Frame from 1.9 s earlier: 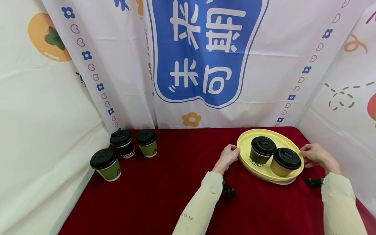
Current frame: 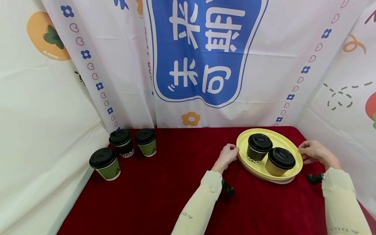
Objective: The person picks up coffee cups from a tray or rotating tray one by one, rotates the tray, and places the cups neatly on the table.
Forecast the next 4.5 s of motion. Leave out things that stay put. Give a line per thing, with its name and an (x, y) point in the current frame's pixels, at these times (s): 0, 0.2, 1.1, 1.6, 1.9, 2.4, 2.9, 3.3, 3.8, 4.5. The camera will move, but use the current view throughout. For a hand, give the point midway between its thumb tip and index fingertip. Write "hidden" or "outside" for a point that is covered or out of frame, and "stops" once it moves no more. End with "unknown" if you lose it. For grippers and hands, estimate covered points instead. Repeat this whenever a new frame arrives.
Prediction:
left hand: (232, 147) (232, 147) (232, 147) (232, 147) (232, 147) (232, 147) (232, 147) (232, 147) (233, 141) (250, 129)

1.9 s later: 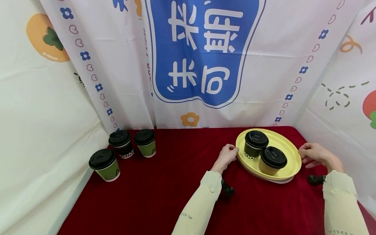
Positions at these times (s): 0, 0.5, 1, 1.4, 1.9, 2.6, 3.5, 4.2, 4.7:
left hand: (232, 147) (232, 147) (231, 147) (231, 147) (232, 141) (249, 129) (259, 134) (259, 137) (256, 132)

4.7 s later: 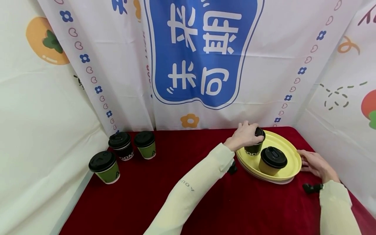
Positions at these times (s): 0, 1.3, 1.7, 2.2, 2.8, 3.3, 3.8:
black lidded coffee cup with white lettering: (254, 142) (215, 137) (203, 144) (183, 150) (167, 157) (153, 161) (141, 164)
left hand: (255, 133) (210, 125) (199, 131) (181, 138) (164, 143) (151, 147) (138, 151)

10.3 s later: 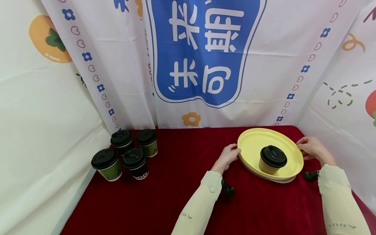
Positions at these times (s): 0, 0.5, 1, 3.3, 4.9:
tan coffee cup with black lid: (272, 161) (269, 159) (267, 159) (260, 155) (255, 151)

